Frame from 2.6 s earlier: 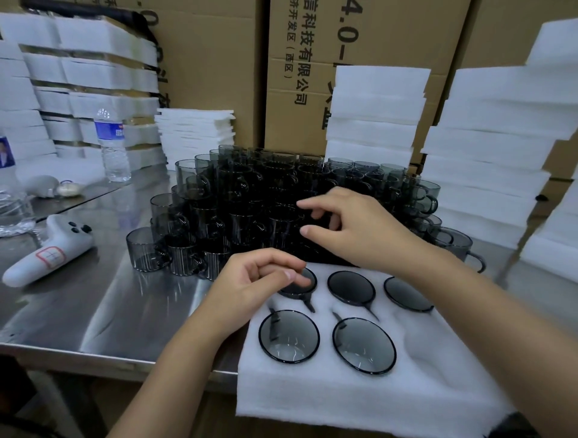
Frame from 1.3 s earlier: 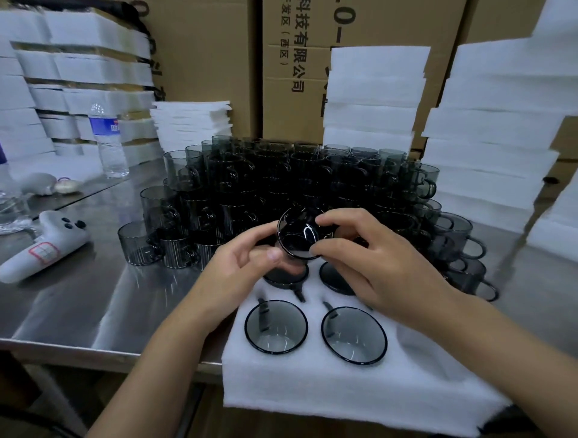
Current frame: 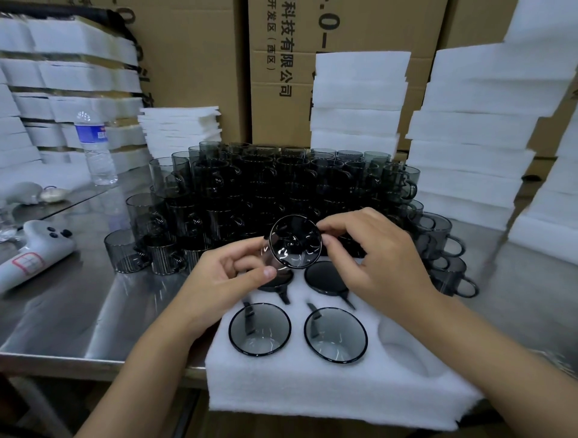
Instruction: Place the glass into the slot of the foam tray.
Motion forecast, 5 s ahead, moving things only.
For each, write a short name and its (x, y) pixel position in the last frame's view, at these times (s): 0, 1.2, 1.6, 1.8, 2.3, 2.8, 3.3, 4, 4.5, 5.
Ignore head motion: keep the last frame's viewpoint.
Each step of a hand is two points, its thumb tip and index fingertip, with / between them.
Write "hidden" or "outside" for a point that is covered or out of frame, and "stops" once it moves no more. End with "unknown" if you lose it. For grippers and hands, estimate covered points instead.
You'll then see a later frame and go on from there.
smoky glass cup with handle: (294, 242) (349, 236) (430, 326) (427, 327) (421, 330) (418, 331) (419, 334) (416, 343) stops
left hand: (272, 271)/(276, 238) (267, 267)/(287, 255) (265, 266)/(287, 256) (265, 265)/(287, 256) (264, 265)/(287, 259) (264, 265)/(288, 259) (264, 265)/(287, 258) (264, 264)/(289, 260) stops
right hand: (329, 232)/(319, 223) (346, 253)/(337, 188) (453, 354)/(389, 289) (454, 350)/(382, 286) (451, 362)/(377, 294) (435, 370)/(376, 283) (432, 369)/(373, 293) (431, 389)/(370, 304) (436, 387)/(373, 297) outside/(403, 301)

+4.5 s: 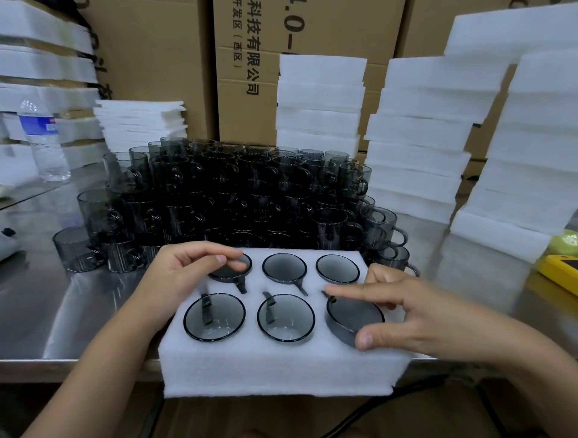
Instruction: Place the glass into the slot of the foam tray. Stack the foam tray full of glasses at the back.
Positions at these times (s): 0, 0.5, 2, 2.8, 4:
smoky glass cup with handle: (355, 319) (354, 318) (360, 319) (359, 322) (236, 61)
white foam tray with glasses: (285, 330) (285, 330) (284, 322) (283, 325) (198, 63)
left hand: (223, 255)/(244, 252) (221, 255)/(243, 253) (378, 393)/(385, 318) (334, 365)/(364, 292) (155, 62)/(155, 51)
right hand: (364, 353)/(320, 282) (368, 399)/(343, 283) (377, 320)/(359, 285) (366, 296)/(359, 274) (232, 76)/(242, 71)

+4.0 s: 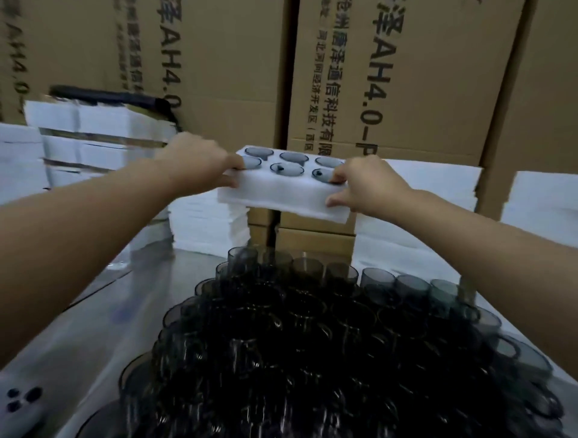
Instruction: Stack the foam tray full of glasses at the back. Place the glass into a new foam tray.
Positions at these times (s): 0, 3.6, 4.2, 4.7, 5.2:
white six-slot foam tray: (428, 182) outside outside outside outside
left hand: (238, 178)/(240, 165) outside outside outside outside

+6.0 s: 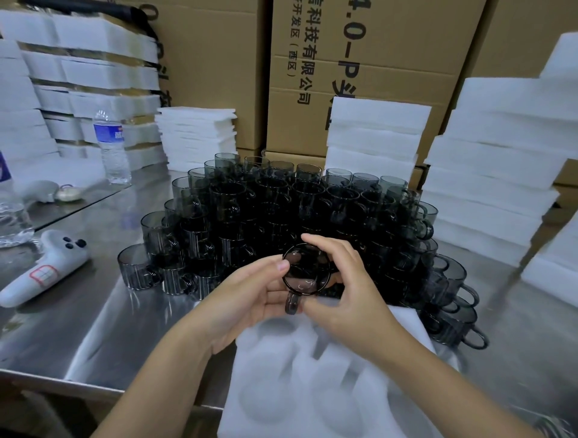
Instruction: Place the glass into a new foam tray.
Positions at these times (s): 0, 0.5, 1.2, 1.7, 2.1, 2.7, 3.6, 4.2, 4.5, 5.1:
smoky glass cup with handle: (306, 270) (287, 280) (283, 290) (276, 295) (275, 300) (276, 303) (278, 314) stops
smoky glass cup with handle: hidden hidden hidden hidden hidden hidden hidden (359, 283) (359, 284) (345, 254)
left hand: (288, 259)/(310, 256) (266, 275)/(282, 260) (264, 289)/(282, 272) (261, 287)/(280, 268) (262, 299)/(281, 271) (260, 297)/(280, 269) (266, 318)/(279, 292) (265, 313)/(284, 304) (262, 310)/(281, 308) (264, 309)/(282, 300)
right hand: (302, 299)/(296, 239) (282, 309)/(292, 247) (269, 324)/(277, 254) (267, 328)/(274, 261) (267, 332)/(271, 272) (266, 332)/(272, 273) (268, 326)/(275, 283) (369, 292)/(362, 303) (367, 299)/(358, 307) (356, 246)/(353, 253)

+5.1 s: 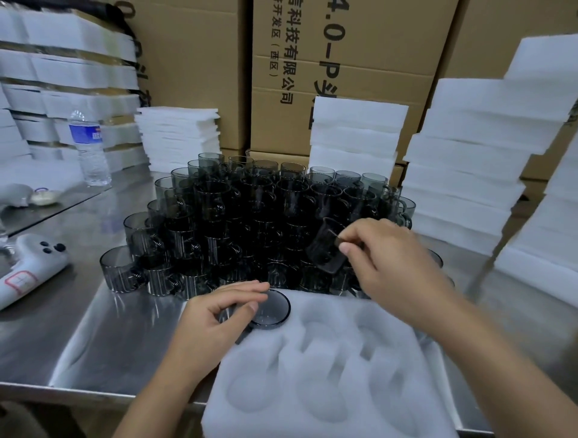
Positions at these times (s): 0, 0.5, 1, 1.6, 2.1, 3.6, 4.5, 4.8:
smoky glass cup with handle: (329, 247) (261, 285) (275, 276) (276, 285) (283, 288) (331, 278) (324, 308) (323, 310)
left hand: (252, 305)/(269, 295) (265, 299)/(269, 280) (262, 311)/(253, 267) (261, 307)/(265, 279) (259, 306)/(268, 274) (254, 308)/(269, 297) (254, 305)/(271, 294) (253, 305)/(270, 299)
right hand: (339, 239)/(336, 246) (283, 291)/(277, 286) (278, 301)/(281, 295) (306, 299)/(279, 253) (276, 317)/(275, 248) (310, 300)/(317, 242) (303, 336)/(303, 273) (314, 318)/(306, 279)

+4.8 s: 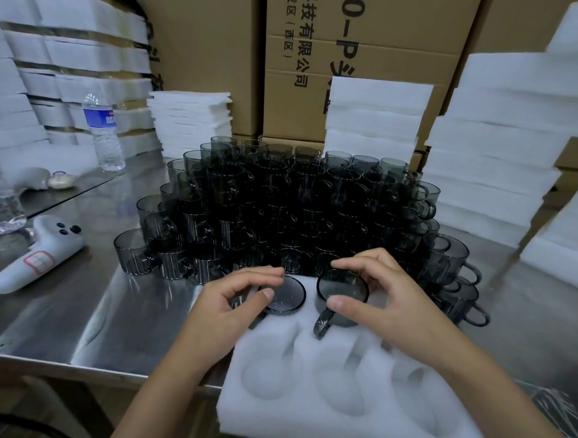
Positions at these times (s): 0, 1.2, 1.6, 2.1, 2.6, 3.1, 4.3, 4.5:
smoky glass cup with handle: (325, 260) (325, 260) (332, 262) (353, 222) (326, 245) (343, 238) (350, 240) (352, 241)
left hand: (267, 291)/(285, 284) (268, 292)/(286, 286) (268, 291)/(285, 285) (267, 291)/(284, 286) (270, 294)/(287, 285) (341, 233)/(340, 223) (326, 249)/(338, 214) (330, 250)/(345, 217)
right hand: (333, 305)/(323, 264) (345, 278)/(329, 272) (352, 272)/(344, 275) (367, 227)/(362, 231) (332, 249)/(329, 255) (336, 247)/(340, 243) (364, 267)/(349, 212) (359, 264)/(350, 212)

